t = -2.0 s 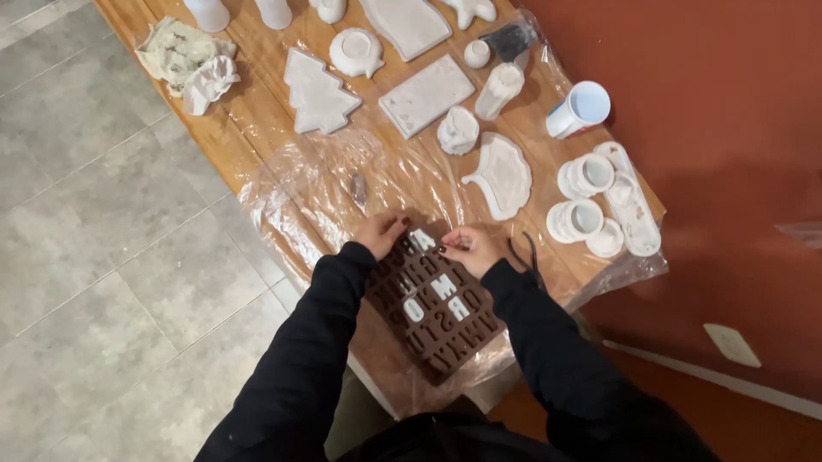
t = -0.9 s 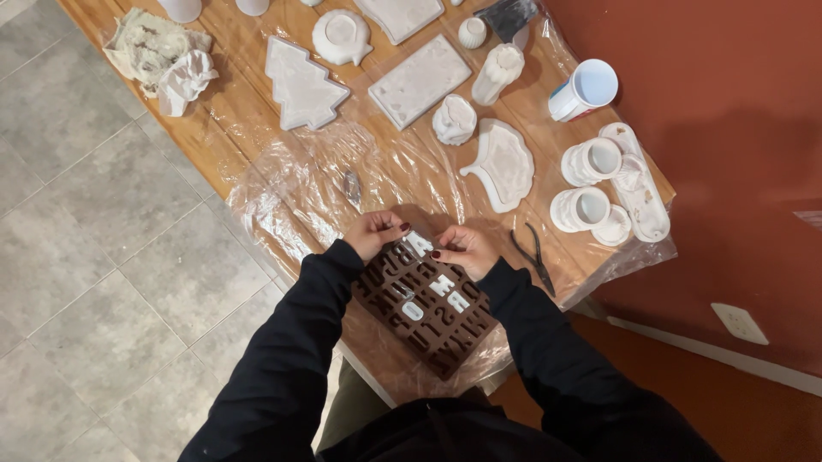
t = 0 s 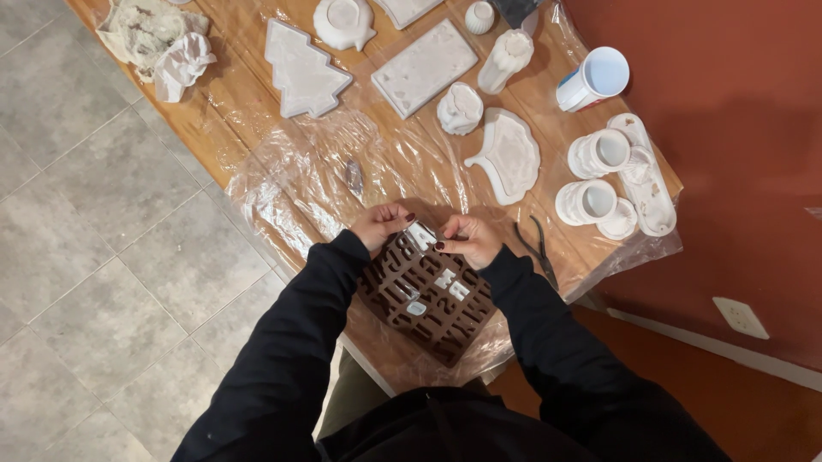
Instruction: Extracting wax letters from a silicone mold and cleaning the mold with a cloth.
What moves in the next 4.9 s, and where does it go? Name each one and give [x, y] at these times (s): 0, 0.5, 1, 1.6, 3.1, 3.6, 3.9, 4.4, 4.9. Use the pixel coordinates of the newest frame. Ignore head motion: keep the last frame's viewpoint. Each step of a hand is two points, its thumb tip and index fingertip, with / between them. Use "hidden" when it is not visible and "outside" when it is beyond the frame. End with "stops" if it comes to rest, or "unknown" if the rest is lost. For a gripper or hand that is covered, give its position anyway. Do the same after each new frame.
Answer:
white letter A: [421, 236] [422, 233] [420, 231] [425, 227] [442, 219] [479, 215] [470, 216] [445, 188] [454, 199]
left hand: [410, 220]/[413, 223] [407, 219]/[411, 219] [407, 216]/[409, 218] [410, 215]/[411, 220] [410, 211]/[408, 212] [418, 232]/[411, 223] [410, 223]/[408, 207] [404, 220]/[402, 204] [398, 287]/[393, 272]
right hand: [442, 246]/[448, 239] [441, 242]/[441, 230] [422, 246]/[433, 223] [430, 239]/[439, 215] [437, 227]/[447, 212] [497, 211]/[462, 211] [484, 214]/[455, 213] [447, 188]/[448, 179] [468, 252]/[470, 243]

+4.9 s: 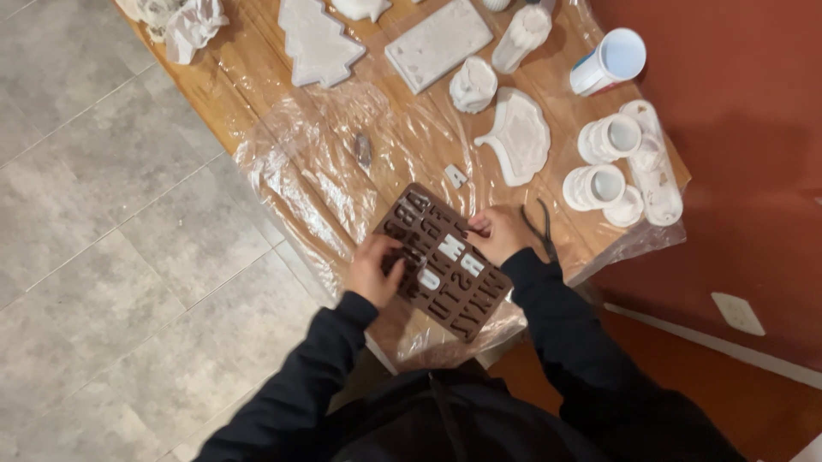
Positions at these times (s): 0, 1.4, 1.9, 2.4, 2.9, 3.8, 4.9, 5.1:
left hand: [400, 261]/[396, 245] [470, 286]/[450, 248] [471, 288]/[451, 247] [412, 283]/[410, 275] [425, 274]/[380, 262] [444, 286]/[444, 279] [440, 267]/[439, 265] [441, 266]/[441, 265]
right hand: [470, 232]/[473, 224] [478, 251]/[468, 249] [480, 252]/[469, 248] [482, 254]/[470, 248] [472, 261]/[464, 257] [473, 257]/[466, 254] stops

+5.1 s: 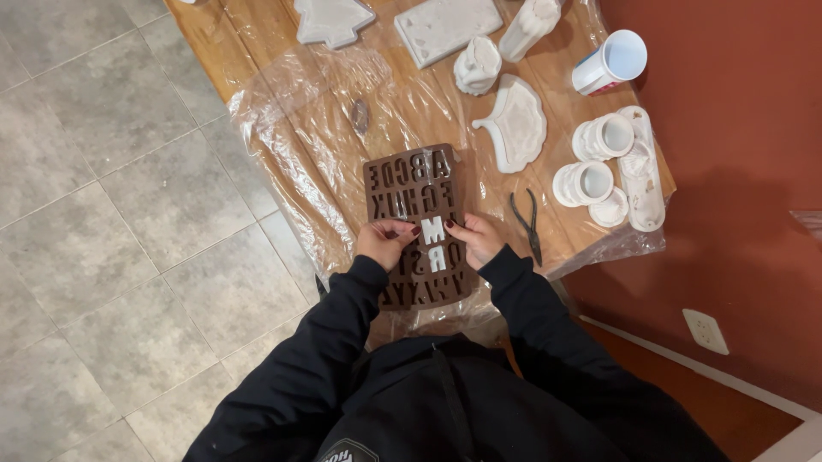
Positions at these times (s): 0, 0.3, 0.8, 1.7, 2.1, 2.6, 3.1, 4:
left hand: [414, 232]/[414, 232] [414, 232]/[412, 233] [417, 232]/[412, 234] [407, 229]/[410, 204] [407, 223]/[411, 206] [406, 224]/[415, 209] [406, 226]/[415, 213] [427, 246]/[429, 222]

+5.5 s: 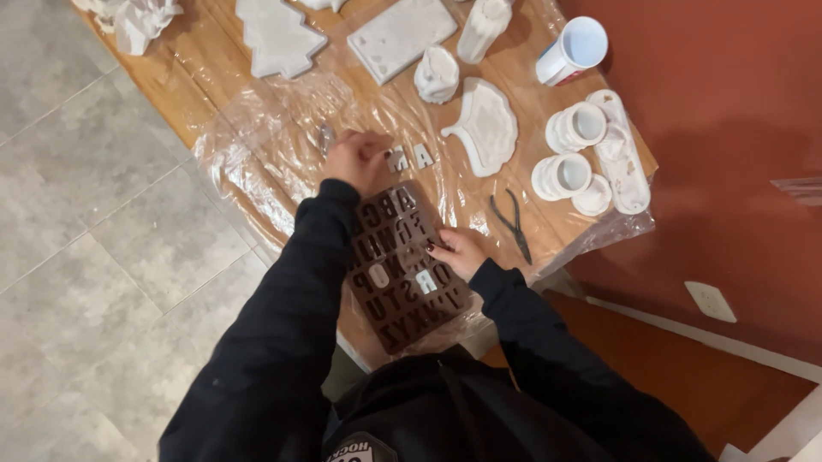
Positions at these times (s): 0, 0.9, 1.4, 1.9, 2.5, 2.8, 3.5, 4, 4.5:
brown silicone alphabet mold: [402, 266] [400, 253] [410, 254] [416, 266] [418, 268] [418, 267] [423, 264] [413, 275] [409, 278]
white letter M: [397, 160] [420, 165] stops
white letter O: [379, 276] [379, 276] [379, 276] [379, 276] [412, 289] [413, 286] [422, 280] [458, 227] [447, 210]
left hand: [381, 153]/[375, 140] [364, 200]/[361, 184] [372, 270]/[363, 272] [392, 274]/[388, 268] [389, 276]/[387, 267] [390, 275]/[387, 268] [401, 273]/[396, 271] [390, 285]/[384, 275] [406, 289]/[391, 279]
right hand: [430, 250]/[426, 240] [440, 252]/[442, 245] [419, 270]/[412, 247] [421, 290]/[409, 258] [424, 291]/[411, 259] [424, 294]/[411, 260] [421, 282]/[418, 260] [463, 219]/[451, 211] [457, 206]/[455, 194]

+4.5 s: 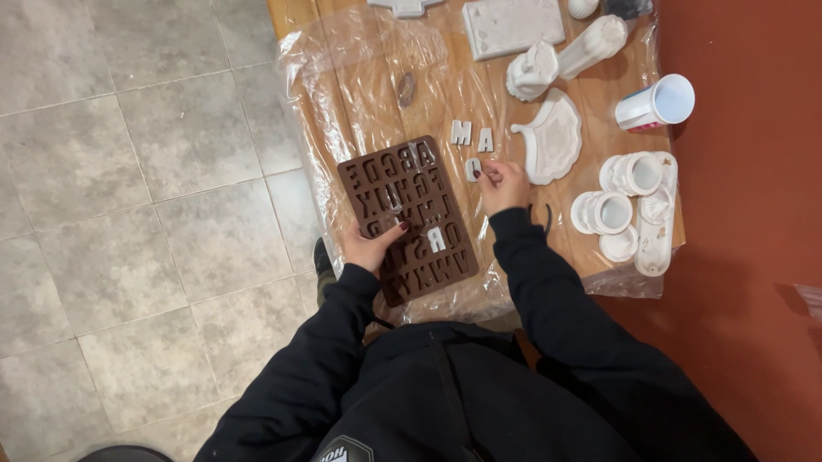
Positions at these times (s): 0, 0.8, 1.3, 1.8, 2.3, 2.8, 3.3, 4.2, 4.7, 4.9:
left hand: [400, 228]/[389, 215] [383, 219]/[368, 203] [383, 217]/[371, 204] [366, 219]/[369, 214] [385, 234]/[370, 213] [439, 262]/[431, 219] [442, 262]/[436, 219] [439, 261]/[438, 230] stops
right hand: [481, 175]/[484, 163] [417, 240]/[412, 217] [416, 240]/[411, 216] [469, 222]/[466, 206] [451, 244]/[447, 240] [456, 239]/[449, 235] [457, 238]/[451, 238] [456, 233]/[451, 231] stops

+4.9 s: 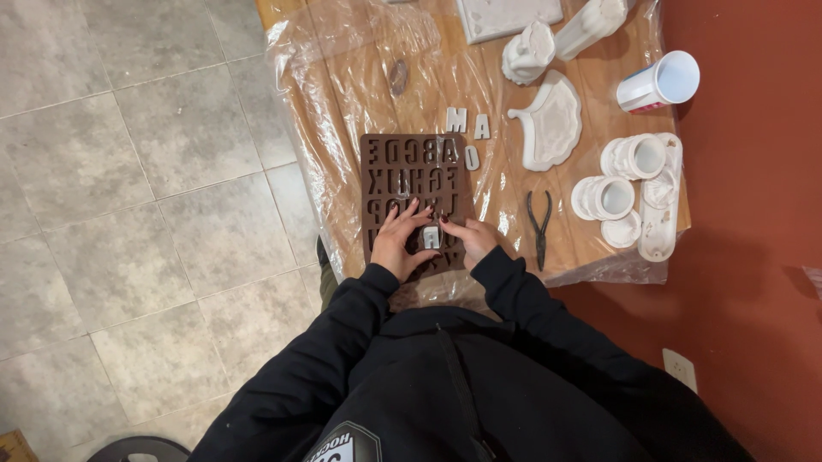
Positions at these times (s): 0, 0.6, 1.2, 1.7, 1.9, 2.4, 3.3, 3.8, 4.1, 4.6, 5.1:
brown silicone alphabet mold: [415, 208] [411, 207] [409, 208] [410, 208] [411, 206] [406, 204] [410, 202] [404, 209] [396, 207] [376, 206] [323, 177]
white letter R: [432, 237] [432, 235] [434, 236] [431, 244] [421, 249] [417, 225] [486, 161] stops
left hand: [434, 252]/[429, 222] [434, 253]/[432, 225] [434, 255]/[436, 226] [429, 252]/[427, 241] [419, 255]/[418, 247] [416, 233]/[412, 223] [357, 211]/[354, 209] [382, 219]/[377, 214] [379, 216]/[376, 209] [337, 219]/[322, 207] [307, 214]/[331, 169]
right hand: [447, 222]/[444, 223] [446, 218]/[443, 225] [443, 217]/[449, 222] [443, 216]/[444, 220] [443, 216]/[448, 217] [431, 239]/[428, 218] [486, 181]/[490, 167] [434, 232]/[457, 201] [432, 226]/[455, 192] [428, 224]/[440, 208] [371, 171]/[321, 159]

